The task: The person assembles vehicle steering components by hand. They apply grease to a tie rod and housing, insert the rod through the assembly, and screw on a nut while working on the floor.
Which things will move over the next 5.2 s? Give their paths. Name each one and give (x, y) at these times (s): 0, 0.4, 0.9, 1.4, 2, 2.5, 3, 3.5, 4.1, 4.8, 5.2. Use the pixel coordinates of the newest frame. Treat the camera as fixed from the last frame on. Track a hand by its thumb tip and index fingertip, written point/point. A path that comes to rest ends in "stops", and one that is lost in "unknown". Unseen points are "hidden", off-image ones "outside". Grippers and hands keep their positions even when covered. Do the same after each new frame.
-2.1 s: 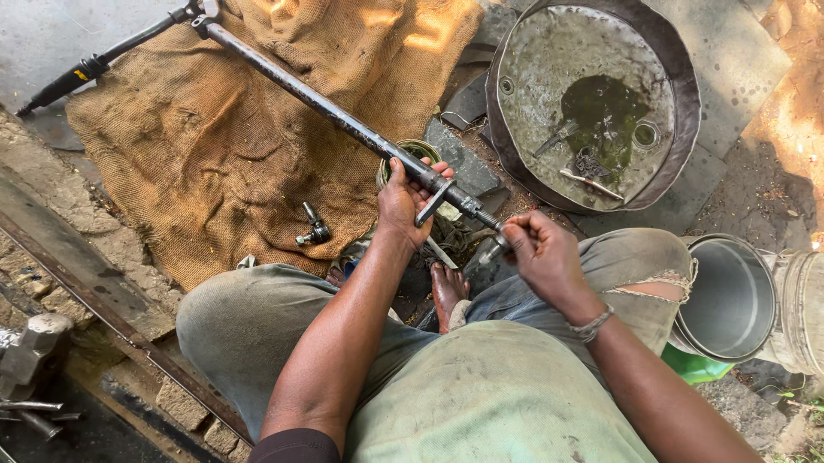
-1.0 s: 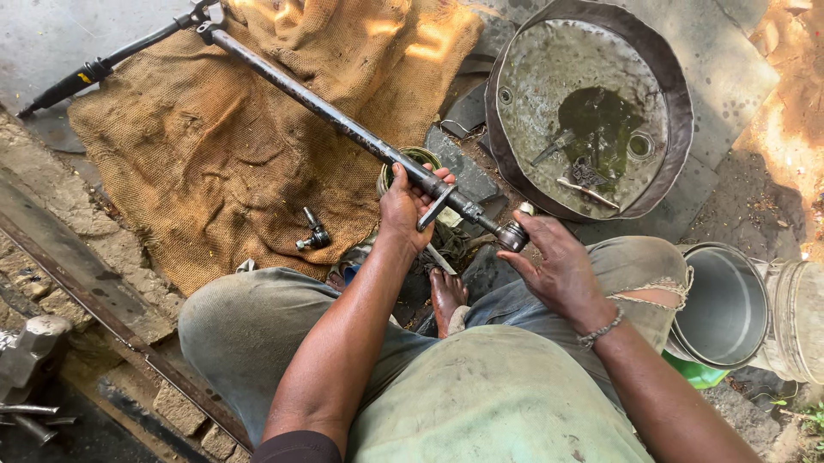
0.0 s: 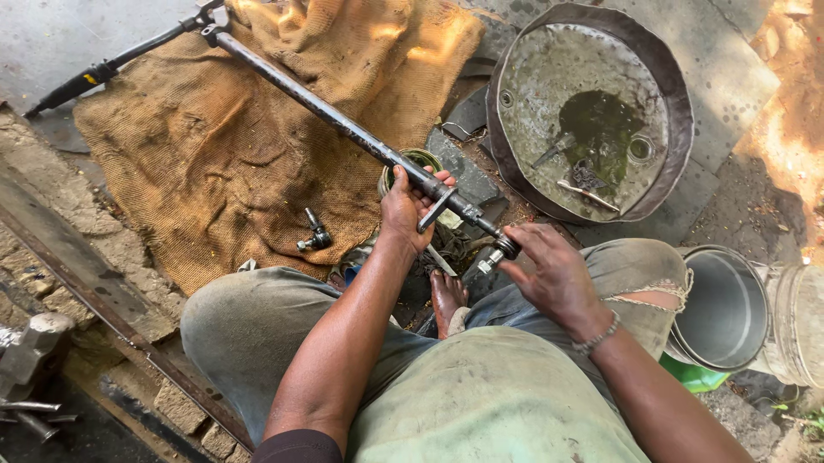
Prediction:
metal ball-joint tie rod end: (502, 250) (512, 231) (505, 244) (502, 248) (510, 231) (506, 241) (501, 246) (507, 234) (503, 241) (499, 246) (506, 235)
right hand: (498, 268)/(506, 229) (509, 255)/(542, 204) (508, 245)/(503, 255) (522, 233)/(504, 247) (512, 246)/(525, 223) (510, 237)/(494, 254) (517, 233)/(507, 238) (508, 236)/(506, 242) (506, 242)/(495, 256) (519, 238)/(521, 227) (506, 236)/(507, 239)

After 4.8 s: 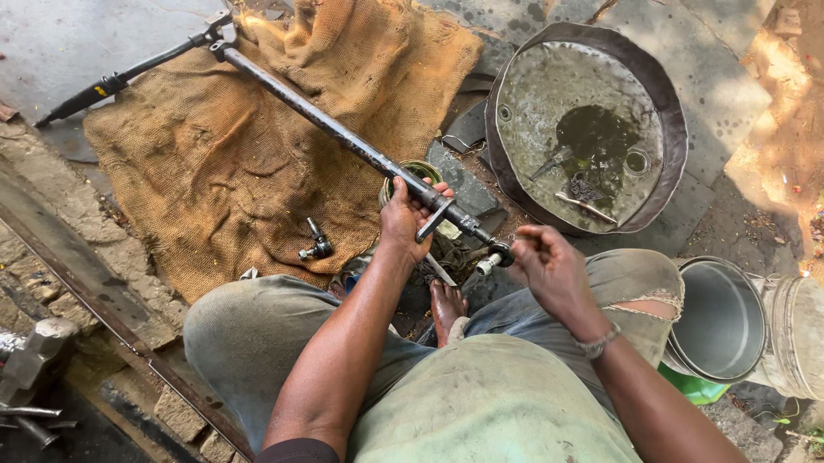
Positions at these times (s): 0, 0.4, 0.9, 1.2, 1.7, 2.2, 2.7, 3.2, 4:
right hand: (518, 248)/(520, 238) (505, 246)/(506, 249) (505, 272)/(518, 227) (508, 257)/(501, 243) (509, 254)/(508, 240) (510, 248)/(499, 249) (509, 242)/(496, 256) (503, 254)/(507, 258) (518, 248)/(515, 238)

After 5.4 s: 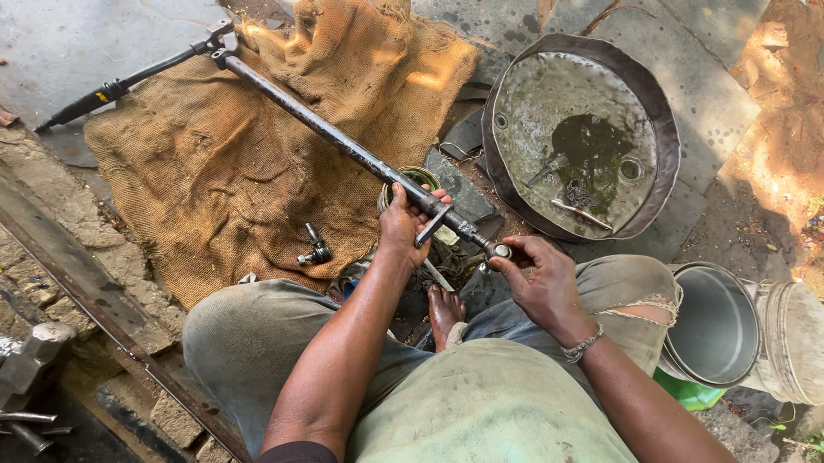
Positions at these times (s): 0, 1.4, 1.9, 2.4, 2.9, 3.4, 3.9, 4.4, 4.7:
right hand: (495, 264)/(508, 243) (492, 262)/(499, 241) (493, 268)/(503, 251) (492, 258)/(503, 237) (493, 260)/(502, 243) (492, 269)/(496, 238) (491, 274)/(500, 241) (490, 276)/(514, 213) (485, 270)/(512, 213)

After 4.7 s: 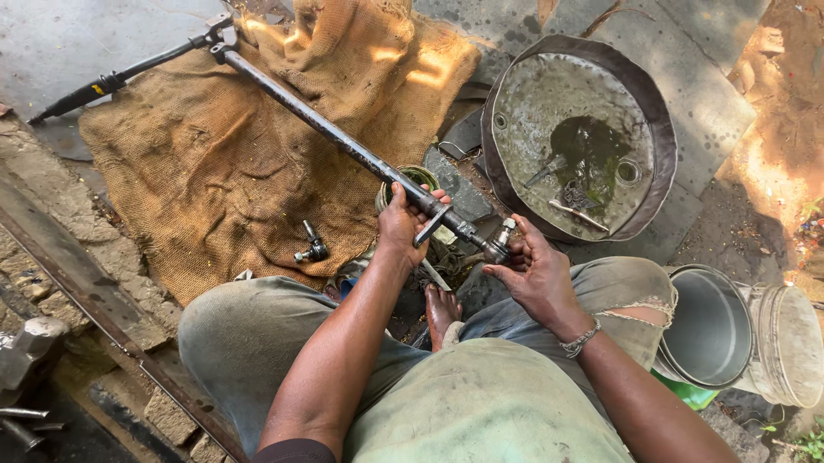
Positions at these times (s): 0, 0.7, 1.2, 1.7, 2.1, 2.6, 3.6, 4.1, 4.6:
metal ball-joint tie rod end: (497, 246) (498, 251) (496, 253) (496, 254) (493, 255) (488, 255) (488, 260) (490, 257) (496, 250)
right hand: (485, 270)/(512, 213) (489, 269)/(496, 233) (490, 268)/(500, 236) (487, 271)/(500, 239) (487, 276)/(501, 234) (486, 259)/(489, 241) (489, 277)/(488, 240) (486, 273)/(493, 235) (487, 278)/(521, 215)

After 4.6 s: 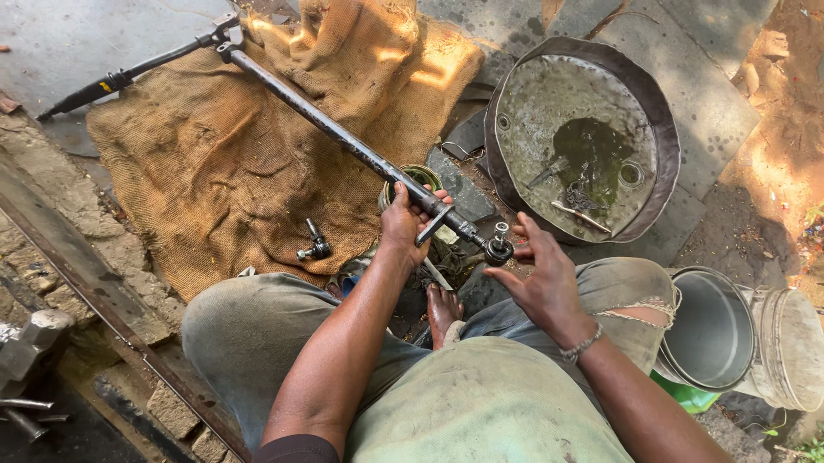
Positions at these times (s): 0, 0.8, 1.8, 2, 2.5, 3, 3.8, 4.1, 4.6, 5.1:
right hand: (489, 276)/(523, 214) (488, 272)/(502, 214) (490, 263)/(495, 245) (488, 268)/(502, 236) (495, 251)/(494, 237) (489, 268)/(494, 239) (489, 258)/(502, 220) (487, 263)/(505, 215) (485, 272)/(505, 209) (484, 272)/(504, 210)

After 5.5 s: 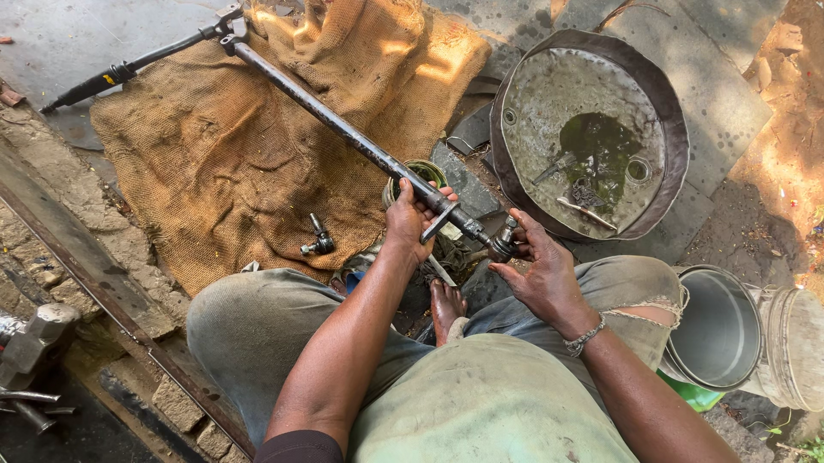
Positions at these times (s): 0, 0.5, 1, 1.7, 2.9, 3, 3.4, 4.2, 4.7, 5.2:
metal ball-joint tie rod end: (503, 244) (504, 245) (503, 245) (500, 252) (494, 255) (493, 258) (498, 252) (500, 249) stops
left hand: (399, 181)/(432, 185) (399, 182)/(433, 185) (400, 182)/(433, 187) (402, 181)/(432, 187) (422, 177)/(439, 188) stops
right hand: (490, 270)/(511, 207) (491, 269)/(515, 208) (493, 267)/(514, 214) (491, 269)/(509, 228) (498, 245)/(494, 247) (504, 239)/(493, 256) (494, 256)/(497, 233) (510, 235)/(497, 257) (493, 258)/(503, 248) (500, 242)/(525, 208)

